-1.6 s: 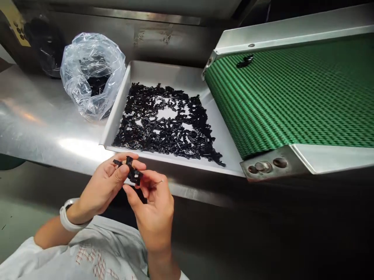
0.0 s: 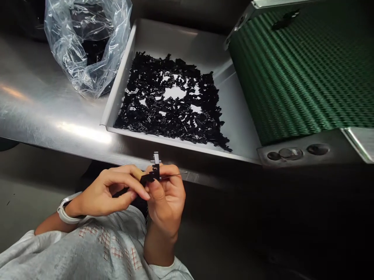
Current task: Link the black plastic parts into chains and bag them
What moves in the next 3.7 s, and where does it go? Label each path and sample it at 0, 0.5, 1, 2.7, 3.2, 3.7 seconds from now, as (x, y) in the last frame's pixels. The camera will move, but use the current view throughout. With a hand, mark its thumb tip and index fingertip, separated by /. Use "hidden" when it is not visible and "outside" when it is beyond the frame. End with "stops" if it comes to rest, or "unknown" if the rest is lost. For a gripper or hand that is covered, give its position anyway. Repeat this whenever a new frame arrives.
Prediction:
black plastic link pieces: (152, 171) (150, 183) (149, 176) (134, 182) (133, 181) (132, 177)
thin metal pick tool: (167, 179) (170, 180) (172, 184) hidden hidden (162, 208)
left hand: (141, 192)/(152, 203) (143, 203)/(151, 209) (144, 200)/(157, 205) (126, 180)/(117, 211) (124, 180)/(119, 212) (125, 180)/(126, 208)
right hand: (151, 177)/(153, 176) (151, 178)/(153, 178) (143, 180)/(150, 183) unknown

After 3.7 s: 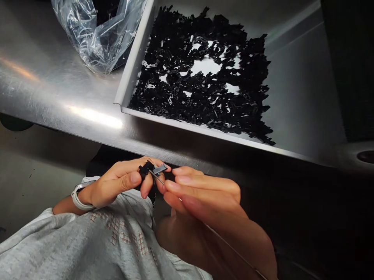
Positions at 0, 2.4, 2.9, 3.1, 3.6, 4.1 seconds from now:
black plastic link pieces: (151, 170) (144, 163) (144, 166) (145, 167) (144, 166) (144, 164)
thin metal pick tool: (205, 224) hidden (194, 219) (192, 217) (191, 212) (199, 213)
left hand: (143, 173)/(141, 203) (134, 163)/(133, 194) (131, 156)/(115, 188) (133, 157)/(118, 188) (131, 162)/(132, 199) (131, 161)/(135, 197)

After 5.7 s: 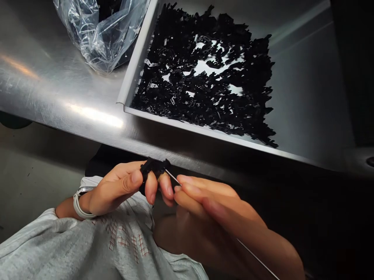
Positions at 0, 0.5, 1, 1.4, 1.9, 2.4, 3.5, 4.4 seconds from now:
black plastic link pieces: (153, 170) (149, 163) (156, 169) (156, 169) (156, 173) (156, 174) (156, 186) (157, 179)
thin metal pick tool: hidden (289, 196) (197, 158) (195, 158) (196, 162) (191, 162) (189, 168) (178, 165)
left hand: (143, 169)/(146, 211) (139, 154)/(129, 193) (148, 161)/(135, 191) (148, 159)/(132, 190) (144, 164)/(133, 197) (145, 170)/(130, 198) (144, 176)/(130, 209) (153, 176)/(140, 213)

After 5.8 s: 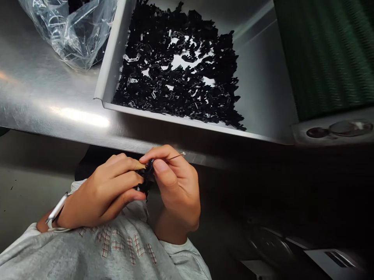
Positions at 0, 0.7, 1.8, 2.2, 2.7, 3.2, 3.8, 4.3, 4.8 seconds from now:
black plastic link pieces: (146, 175) (139, 164) (143, 168) (134, 156) (133, 157) (136, 162) (137, 158) (153, 159) (148, 156)
thin metal pick tool: (172, 159) (172, 160) (176, 158) (181, 159) (164, 171) (166, 179) (143, 186) (173, 195) (185, 169)
left hand: (138, 190)/(142, 196) (129, 153)/(118, 186) (138, 158)/(127, 191) (128, 148)/(137, 166) (129, 149)/(143, 158) (131, 148)/(155, 150) (134, 145)/(159, 156) (152, 189)/(164, 160) (122, 156)/(124, 152)
right hand: (153, 155)/(140, 163) (146, 162)/(141, 156) (154, 160)/(151, 162) (161, 160)/(158, 155) (146, 174)/(146, 165) (127, 175)/(148, 158) (145, 162)/(137, 174) (161, 161)/(165, 152) (162, 141)/(160, 150)

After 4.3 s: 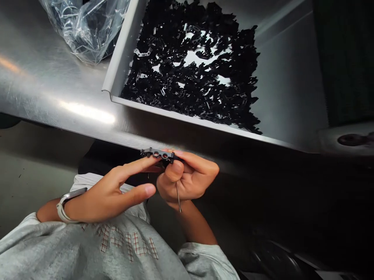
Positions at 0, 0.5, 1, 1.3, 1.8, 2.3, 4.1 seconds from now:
black plastic link pieces: (159, 156) (154, 153) (145, 163) (148, 163) outside hidden hidden
thin metal pick tool: (178, 194) (193, 169) (180, 165) (183, 167) (182, 169) (162, 170) (184, 183)
left hand: (156, 186)/(170, 158) (127, 151)/(129, 147) (137, 154)/(142, 169) (138, 157)/(142, 170) outside/(56, 16) outside (151, 165)/(157, 162)
right hand: (167, 159)/(172, 150) (171, 138)/(166, 148) (151, 145)/(153, 151) (159, 143)/(154, 146) (170, 155)/(157, 160) (156, 168)/(142, 173) (140, 153)/(133, 146)

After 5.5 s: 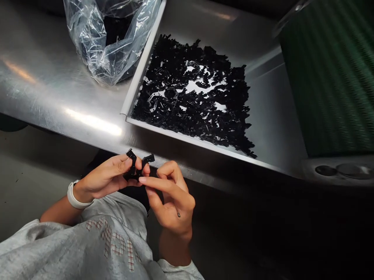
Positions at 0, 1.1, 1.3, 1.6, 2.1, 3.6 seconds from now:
thin metal pick tool: (176, 208) (155, 207) (159, 205) (168, 193) (199, 193) (181, 223)
black plastic link pieces: (138, 166) (143, 170) (142, 172) (141, 172) (138, 169) (127, 162)
left hand: (134, 158)/(137, 169) (139, 165)/(142, 184) (138, 169)/(141, 184) (140, 164)/(143, 180) (136, 164)/(137, 181) (115, 153)/(118, 169)
right hand: (147, 182)/(138, 175) (146, 177)/(124, 175) (143, 181)/(124, 180) (140, 177)/(137, 160) (163, 159)/(158, 155) (142, 178)/(127, 181)

